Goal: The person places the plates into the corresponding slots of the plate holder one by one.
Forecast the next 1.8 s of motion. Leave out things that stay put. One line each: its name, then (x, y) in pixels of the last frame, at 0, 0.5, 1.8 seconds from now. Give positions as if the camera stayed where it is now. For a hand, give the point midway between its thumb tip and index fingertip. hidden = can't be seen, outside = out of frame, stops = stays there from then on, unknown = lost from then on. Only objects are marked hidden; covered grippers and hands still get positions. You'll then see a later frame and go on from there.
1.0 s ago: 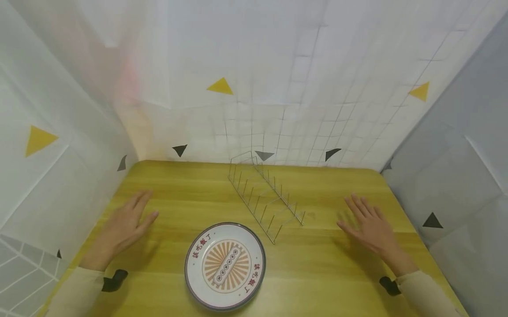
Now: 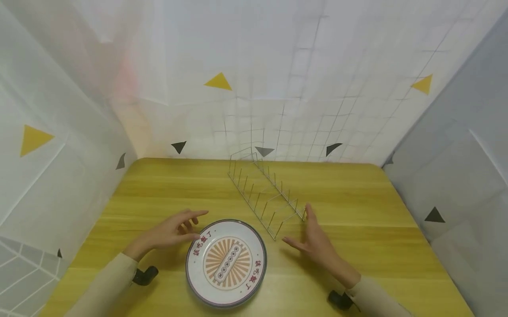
left hand: (208, 223) (220, 233) (218, 231)

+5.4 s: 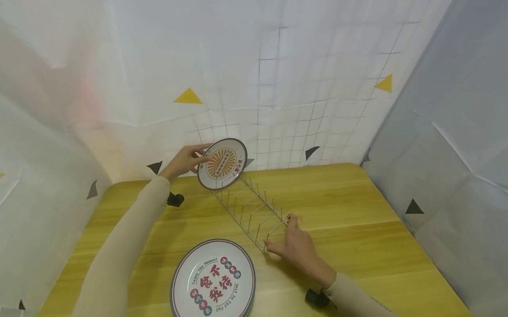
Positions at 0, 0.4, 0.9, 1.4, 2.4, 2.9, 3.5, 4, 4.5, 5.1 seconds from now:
white plate with red characters: (213, 282) (213, 282) (213, 282) (213, 282) (214, 282) (208, 280) (199, 279) (194, 232) (194, 175) (209, 154)
left hand: (215, 152) (217, 152) (214, 156) (211, 185) (199, 257) (194, 252) (188, 246) (183, 211) (181, 153) (203, 130)

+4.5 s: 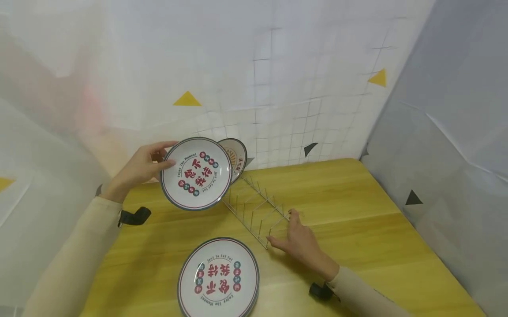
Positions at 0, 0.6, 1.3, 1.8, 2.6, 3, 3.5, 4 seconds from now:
white plate with red characters: (196, 173) (209, 154) (221, 159) (229, 166) stops
left hand: (183, 153) (203, 131) (218, 137) (228, 148) (226, 149) (226, 150) (225, 151) (210, 209)

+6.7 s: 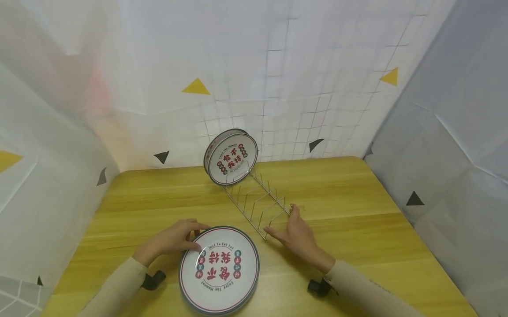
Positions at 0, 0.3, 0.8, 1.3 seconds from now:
white plate with red characters: (219, 268) (219, 268) (219, 268) (212, 258)
left hand: (212, 239) (212, 239) (212, 238) (206, 226)

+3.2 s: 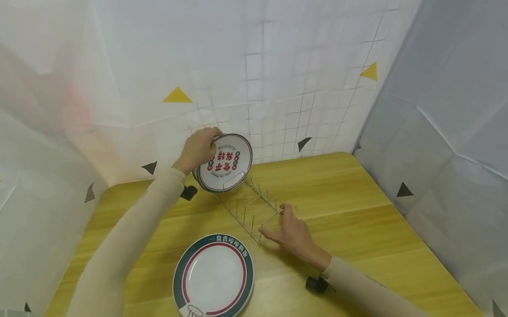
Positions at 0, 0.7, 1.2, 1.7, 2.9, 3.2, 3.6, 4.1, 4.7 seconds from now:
teal-rimmed plate with red ring: (214, 276) (214, 276) (214, 276) (214, 276) (212, 277) (212, 277) (210, 276) (200, 267) (192, 175)
left hand: (223, 140) (228, 151) (227, 152) (223, 156) (196, 256) (196, 256) (193, 253) (182, 242) (170, 168)

